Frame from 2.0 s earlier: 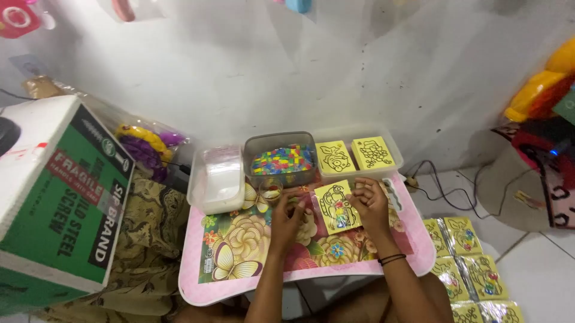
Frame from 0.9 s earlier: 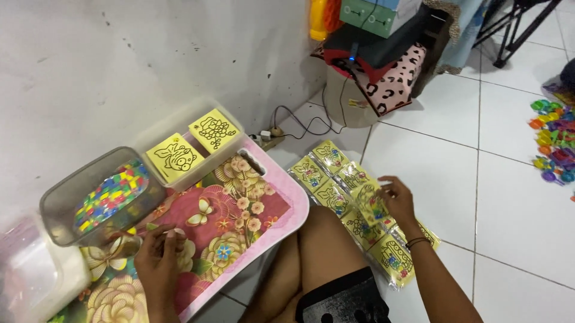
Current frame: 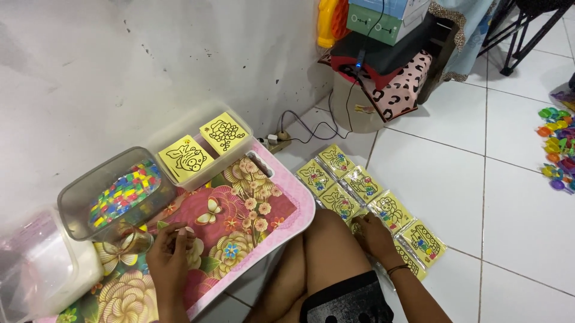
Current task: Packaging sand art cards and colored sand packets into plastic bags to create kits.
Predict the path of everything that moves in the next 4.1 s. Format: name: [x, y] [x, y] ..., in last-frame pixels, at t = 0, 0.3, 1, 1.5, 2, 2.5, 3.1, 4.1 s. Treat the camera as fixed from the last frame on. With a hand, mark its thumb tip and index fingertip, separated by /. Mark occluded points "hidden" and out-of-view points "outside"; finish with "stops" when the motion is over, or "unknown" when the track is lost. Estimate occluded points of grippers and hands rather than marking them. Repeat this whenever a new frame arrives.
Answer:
packaged yellow sand art kit: [361, 223] [359, 222] [362, 244] hidden hidden hidden hidden hidden
clear plastic bag: hidden hidden hidden hidden hidden [53, 251] [29, 238] [186, 218]
left hand: [184, 232]/[186, 226] [184, 233]/[187, 226] [184, 234]/[180, 225] [153, 253]/[159, 248] [65, 269]/[51, 257] [89, 266]/[81, 267] [34, 239]/[30, 226] [173, 241]/[165, 237]
right hand: [356, 235]/[353, 221] [370, 224]/[356, 209] [190, 235]/[172, 224] [181, 239]/[179, 232] [183, 238]/[187, 232] [184, 236]/[191, 230] [192, 224]/[200, 223] [209, 183]/[206, 182]

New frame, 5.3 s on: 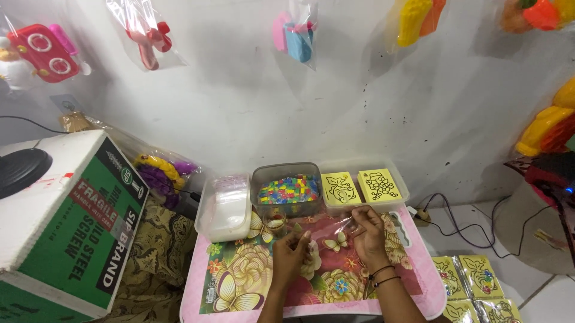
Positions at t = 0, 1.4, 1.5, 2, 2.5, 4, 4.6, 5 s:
clear plastic bag: [331, 228] [314, 223] [314, 221] [314, 222] [315, 222] [319, 230] [323, 230] [324, 231]
yellow sand art card with flower drawing: [379, 185] [373, 180] [373, 180] [370, 180] [368, 200] [364, 210] [362, 215] [354, 220]
right hand: [355, 214]/[357, 212] [372, 196]/[386, 193] [374, 197]/[382, 191] [379, 195]/[379, 192] [388, 210]/[381, 192] [374, 224]/[387, 212] [375, 225]/[386, 213] [365, 222]/[374, 212]

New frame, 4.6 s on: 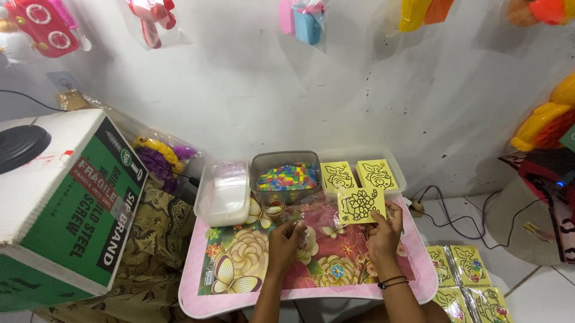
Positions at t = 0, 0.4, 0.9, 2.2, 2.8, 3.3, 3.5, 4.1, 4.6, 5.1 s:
yellow sand art card with flower drawing: [361, 205] [353, 208] [334, 217] [324, 216] [320, 220] [311, 224] stops
right hand: [374, 214]/[385, 203] [364, 211]/[373, 201] [353, 215]/[351, 213] [348, 217]/[359, 200] [351, 220]/[360, 198] [345, 225]/[352, 196] [356, 216]/[364, 195] [377, 210]/[392, 195] [298, 187]/[301, 189] [288, 185]/[307, 197]

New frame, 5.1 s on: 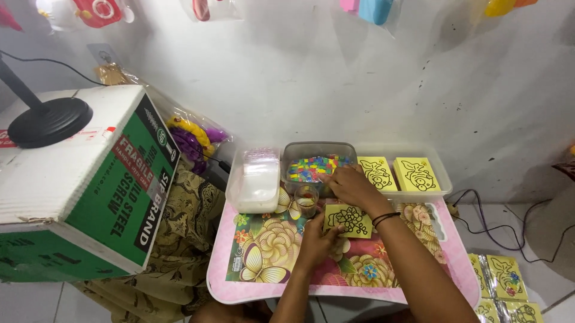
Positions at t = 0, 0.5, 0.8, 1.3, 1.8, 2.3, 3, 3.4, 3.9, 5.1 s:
clear plastic bag: [350, 222] [352, 222] [352, 220] [356, 221] [357, 220] [359, 225] [359, 222] [360, 224] [359, 238] [363, 236]
yellow sand art card with flower drawing: [349, 221] [347, 221] [347, 220] [347, 219] [344, 220] [346, 223] [345, 222] [348, 224] [347, 237] [352, 235]
strip of colored sand packets: hidden [332, 173] [335, 162] [350, 161] [409, 213] [387, 220] [375, 218] [362, 216] [353, 225] [346, 221]
right hand: [322, 176]/[341, 191] [335, 178]/[335, 177] [342, 176]/[339, 164] [351, 165]/[353, 154] [412, 205]/[410, 199] [389, 220]/[393, 196] [376, 217]/[383, 198] [369, 222]/[370, 207] [354, 232]/[365, 232] [358, 225]/[366, 229]

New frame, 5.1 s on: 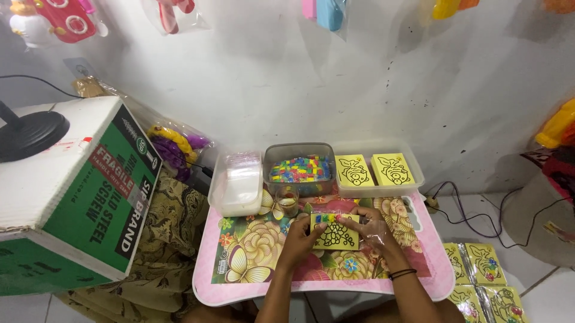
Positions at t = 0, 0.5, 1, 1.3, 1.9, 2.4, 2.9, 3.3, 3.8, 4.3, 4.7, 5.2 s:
clear plastic bag: [346, 231] [347, 233] [348, 233] [347, 232] [343, 231] [339, 227] [329, 235] stops
strip of colored sand packets: [330, 219] [330, 220] [330, 219] [329, 218] [325, 218] [320, 215] [318, 215] [316, 215] [313, 215] hidden hidden hidden
right hand: [341, 222]/[349, 226] [340, 226]/[345, 225] [341, 225]/[347, 225] [341, 224]/[346, 225] [344, 226]/[343, 222] [387, 192]/[384, 190] [304, 211]/[285, 201] [300, 204]/[297, 206] [300, 201]/[299, 202] [299, 206]/[296, 207] stops

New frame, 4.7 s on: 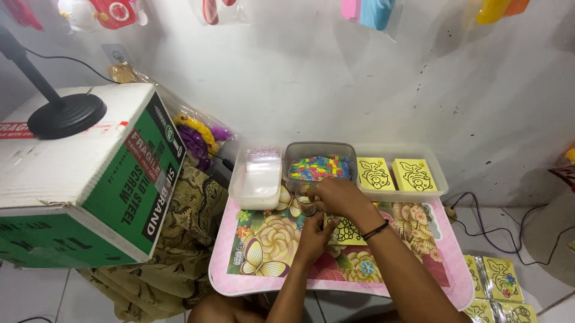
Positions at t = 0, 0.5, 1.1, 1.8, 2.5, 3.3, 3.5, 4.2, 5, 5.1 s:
thin wooden stick: hidden hidden hidden hidden [310, 188] [380, 182] [413, 192] [416, 214] [375, 217] [371, 216]
right hand: [318, 203]/[315, 202] [320, 203]/[316, 204] [318, 202]/[315, 201] [313, 192]/[309, 195] [313, 192]/[312, 193] [367, 181]/[368, 181] [404, 193]/[405, 193] [412, 211]/[412, 212] [374, 219]/[373, 216] [367, 225]/[368, 219]

